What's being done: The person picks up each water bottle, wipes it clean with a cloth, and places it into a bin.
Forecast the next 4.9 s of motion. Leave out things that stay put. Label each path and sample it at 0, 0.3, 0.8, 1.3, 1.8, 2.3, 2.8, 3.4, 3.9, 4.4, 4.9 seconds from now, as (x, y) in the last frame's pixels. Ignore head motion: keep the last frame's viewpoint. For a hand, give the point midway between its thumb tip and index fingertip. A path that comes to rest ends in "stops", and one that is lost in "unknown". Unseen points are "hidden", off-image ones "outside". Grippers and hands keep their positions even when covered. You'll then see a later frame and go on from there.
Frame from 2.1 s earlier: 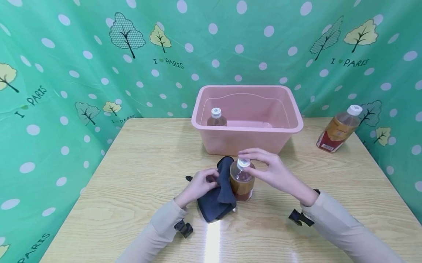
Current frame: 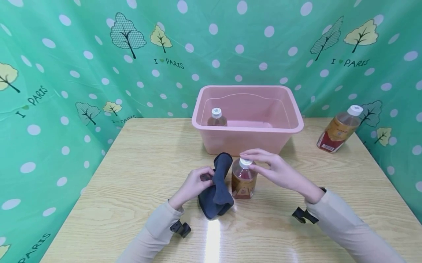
dark gray cloth: (217, 190) (220, 186) (225, 180) (226, 182) (224, 186) (221, 191) (222, 191) (225, 181) (225, 182) (222, 186) (220, 191)
left hand: (212, 182) (214, 178) (219, 172) (220, 173) (220, 178) (220, 181) (220, 181) (220, 173) (221, 173) (221, 177) (220, 180)

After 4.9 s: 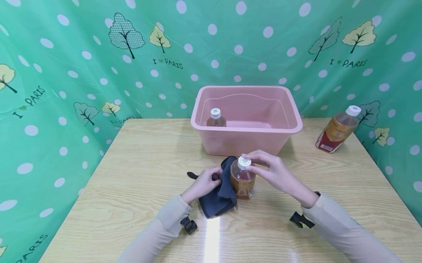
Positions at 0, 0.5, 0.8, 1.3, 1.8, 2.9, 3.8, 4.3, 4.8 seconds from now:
dark gray cloth: (220, 191) (221, 188) (222, 184) (223, 181) (222, 183) (219, 191) (222, 183) (223, 182) (221, 188)

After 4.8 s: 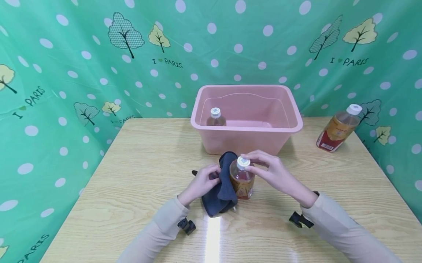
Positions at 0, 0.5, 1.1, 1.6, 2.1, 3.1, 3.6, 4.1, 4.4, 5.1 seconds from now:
dark gray cloth: (221, 188) (219, 192) (218, 192) (215, 191) (214, 191) stops
tea bottle with white cap: (243, 179) (242, 179) (242, 179) (241, 174) (246, 153) (250, 94) (250, 94) (247, 107) (245, 113) (244, 118)
left hand: (219, 180) (218, 182) (218, 183) (213, 182) (211, 183) stops
right hand: (243, 164) (243, 164) (243, 165) (243, 157) (249, 129) (252, 54) (249, 59) (243, 81) (241, 91) (241, 108)

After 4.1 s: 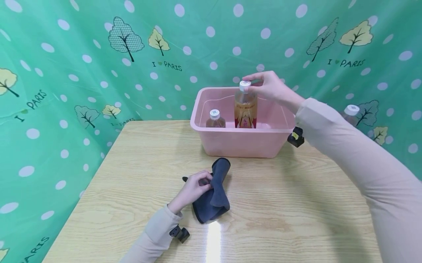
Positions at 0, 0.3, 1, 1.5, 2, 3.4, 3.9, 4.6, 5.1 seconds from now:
tea bottle with white cap: (245, 109) (244, 114) (243, 120) stops
right hand: (242, 83) (240, 93) (240, 109) (240, 113) (240, 114) (270, 100) (304, 93) (346, 96) (350, 99)

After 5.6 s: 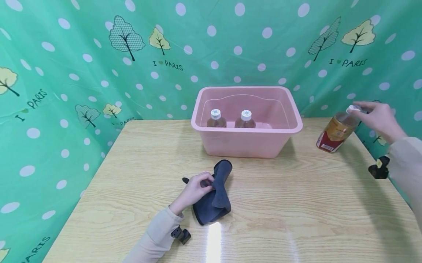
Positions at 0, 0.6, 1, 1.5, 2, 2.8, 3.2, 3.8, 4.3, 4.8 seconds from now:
dark gray cloth: (215, 195) (214, 196) (214, 195) (214, 195) (215, 196) (215, 196) (215, 196) (216, 194) (219, 191) (223, 186)
tea bottle with white cap: (339, 130) (338, 130) (334, 133) (325, 138) (314, 146) (280, 162) (264, 170) (253, 176) stops
right hand: (354, 104) (351, 107) (347, 109) (339, 115) (327, 127) (286, 145) (267, 153) (254, 160) (251, 165) (253, 164)

